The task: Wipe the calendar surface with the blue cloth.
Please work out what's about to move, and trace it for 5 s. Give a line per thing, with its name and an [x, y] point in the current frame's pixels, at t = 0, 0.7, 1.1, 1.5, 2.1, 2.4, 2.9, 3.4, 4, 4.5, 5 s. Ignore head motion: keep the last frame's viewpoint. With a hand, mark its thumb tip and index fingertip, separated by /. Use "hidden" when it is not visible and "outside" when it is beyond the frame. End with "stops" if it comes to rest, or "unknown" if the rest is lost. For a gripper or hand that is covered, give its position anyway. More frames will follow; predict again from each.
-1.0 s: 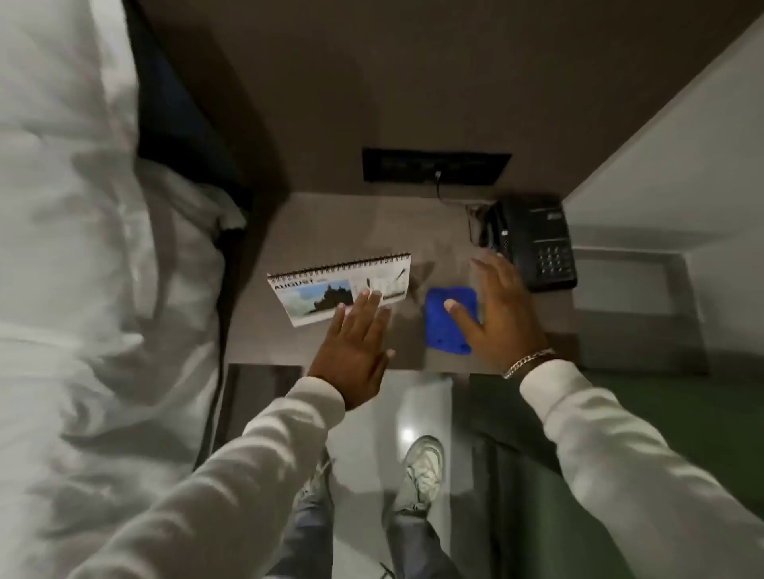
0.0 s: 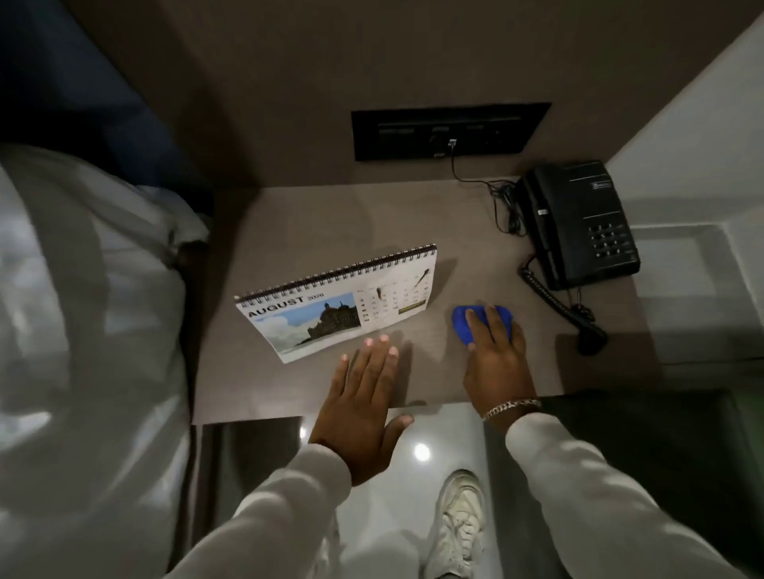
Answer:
white spiral desk calendar: [343, 304] [352, 303] [354, 298] stops
blue cloth: [481, 325] [370, 341] [377, 313] [371, 309] [387, 309] [410, 292] [408, 289] [409, 285] [384, 313] [363, 325] [352, 320]
left hand: [411, 412]/[392, 351] [325, 336]/[346, 250] [321, 351]/[362, 255] [324, 349]/[362, 257] [329, 348]/[363, 258] [332, 351]/[365, 261] [329, 348]/[362, 261] [328, 348]/[364, 262] [327, 344]/[360, 263] [328, 340]/[358, 261] [327, 342]/[365, 264]
right hand: [475, 354]/[472, 312] [358, 351]/[391, 319] [358, 318]/[396, 298] [349, 312]/[389, 296] [368, 312]/[405, 296] [386, 292]/[430, 277] [386, 290]/[427, 274] [391, 287]/[432, 279] [374, 313]/[404, 302] [348, 323]/[379, 309] [332, 324]/[372, 314]

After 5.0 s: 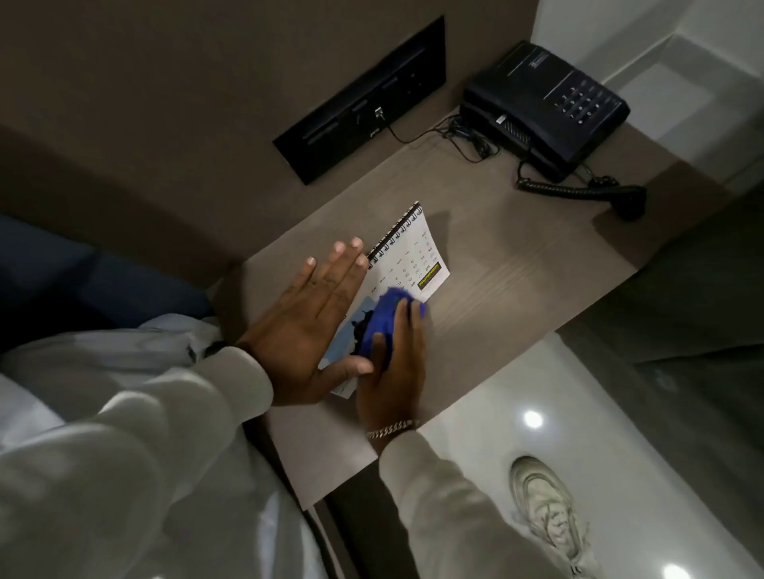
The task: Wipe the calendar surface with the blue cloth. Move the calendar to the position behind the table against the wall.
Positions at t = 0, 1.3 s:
white spiral desk calendar: [381, 296] [314, 272]
blue cloth: [389, 322] [518, 293]
left hand: [376, 353]/[366, 260] [162, 321]/[234, 300]
right hand: [374, 339]/[405, 307] [370, 158]/[390, 149]

